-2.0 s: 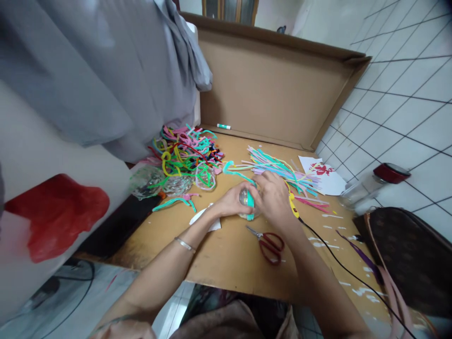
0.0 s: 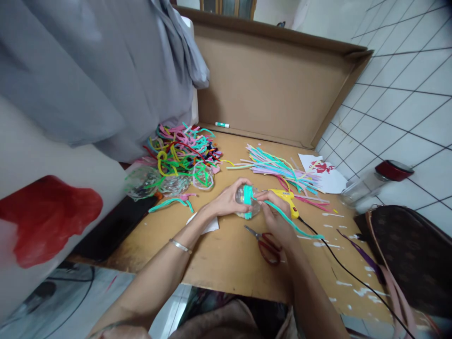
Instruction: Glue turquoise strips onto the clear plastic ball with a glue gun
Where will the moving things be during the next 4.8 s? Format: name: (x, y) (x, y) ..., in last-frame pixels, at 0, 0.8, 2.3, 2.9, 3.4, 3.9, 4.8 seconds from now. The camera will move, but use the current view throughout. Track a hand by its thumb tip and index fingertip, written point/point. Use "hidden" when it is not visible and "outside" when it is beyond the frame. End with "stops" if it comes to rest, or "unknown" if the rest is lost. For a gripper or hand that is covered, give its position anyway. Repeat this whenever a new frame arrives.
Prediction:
yellow glue gun: (285, 198) (285, 198) (282, 195) (283, 185) (280, 185) stops
turquoise pipe cleaner: (282, 213) (282, 212) (243, 174) (250, 175) (241, 187) (245, 190) (244, 198)
right hand: (262, 201)/(257, 204) (260, 200)/(256, 202) (278, 200)/(290, 203) (281, 192)/(289, 190) (279, 193)/(284, 191) stops

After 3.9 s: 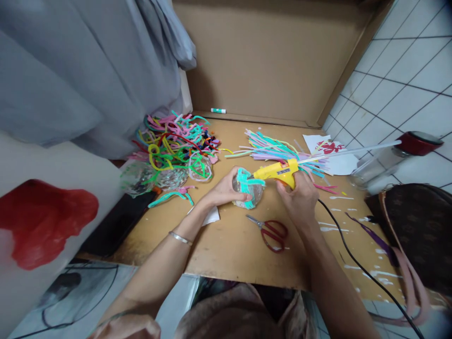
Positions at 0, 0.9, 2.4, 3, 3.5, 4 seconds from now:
yellow glue gun: (278, 171) (280, 172) (280, 172) (285, 170) (284, 179) (282, 182)
turquoise pipe cleaner: (244, 179) (243, 187) (242, 187) (247, 174) (249, 195) (277, 218)
right hand: (280, 181)/(284, 177) (282, 180)/(286, 179) (284, 181)/(285, 178) (280, 179)/(288, 183) (286, 184)/(291, 186) (275, 176)/(273, 190)

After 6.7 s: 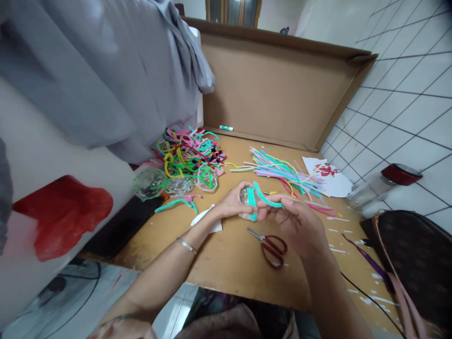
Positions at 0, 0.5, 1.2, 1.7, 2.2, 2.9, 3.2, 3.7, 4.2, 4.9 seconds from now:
turquoise pipe cleaner: (263, 199) (262, 216) (280, 186) (284, 193) stops
right hand: (283, 201)/(266, 209) (264, 197)/(256, 188) (259, 183)/(257, 187) (262, 189)/(260, 189) (260, 190)/(259, 190) (260, 190)/(259, 191) (261, 190)/(260, 191) (261, 190)/(260, 191) (261, 189)/(260, 191) (262, 189)/(263, 191)

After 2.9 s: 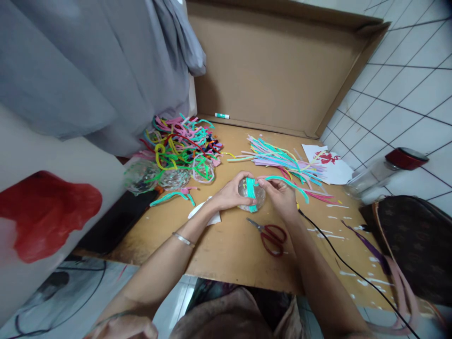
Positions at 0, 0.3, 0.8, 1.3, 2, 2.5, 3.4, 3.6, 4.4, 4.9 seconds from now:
right hand: (259, 180)/(258, 181) (259, 180)/(258, 181) (259, 180)/(258, 181) (260, 179)/(259, 181) (261, 178)/(262, 181) (261, 179)/(262, 181) (262, 179)/(260, 180) (267, 180)/(264, 184) (280, 182)/(267, 176) (276, 181)/(275, 205)

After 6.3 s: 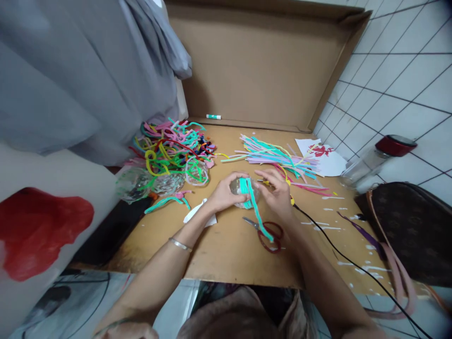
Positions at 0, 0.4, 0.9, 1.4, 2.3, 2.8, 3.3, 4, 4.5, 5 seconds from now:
yellow glue gun: (289, 188) (289, 188) (289, 188) (289, 188) (277, 183) (282, 176) (281, 170) (275, 172) stops
turquoise pipe cleaner: (257, 213) (258, 201) (270, 172) (269, 174) (238, 175) (238, 175) (239, 175) (249, 184) stops
right hand: (257, 183)/(253, 174) (252, 183)/(250, 186) (251, 178)/(252, 179) (249, 178)/(251, 175) (273, 188)/(286, 188) (280, 183)/(292, 181) (278, 178)/(288, 174) (277, 181)/(284, 174) stops

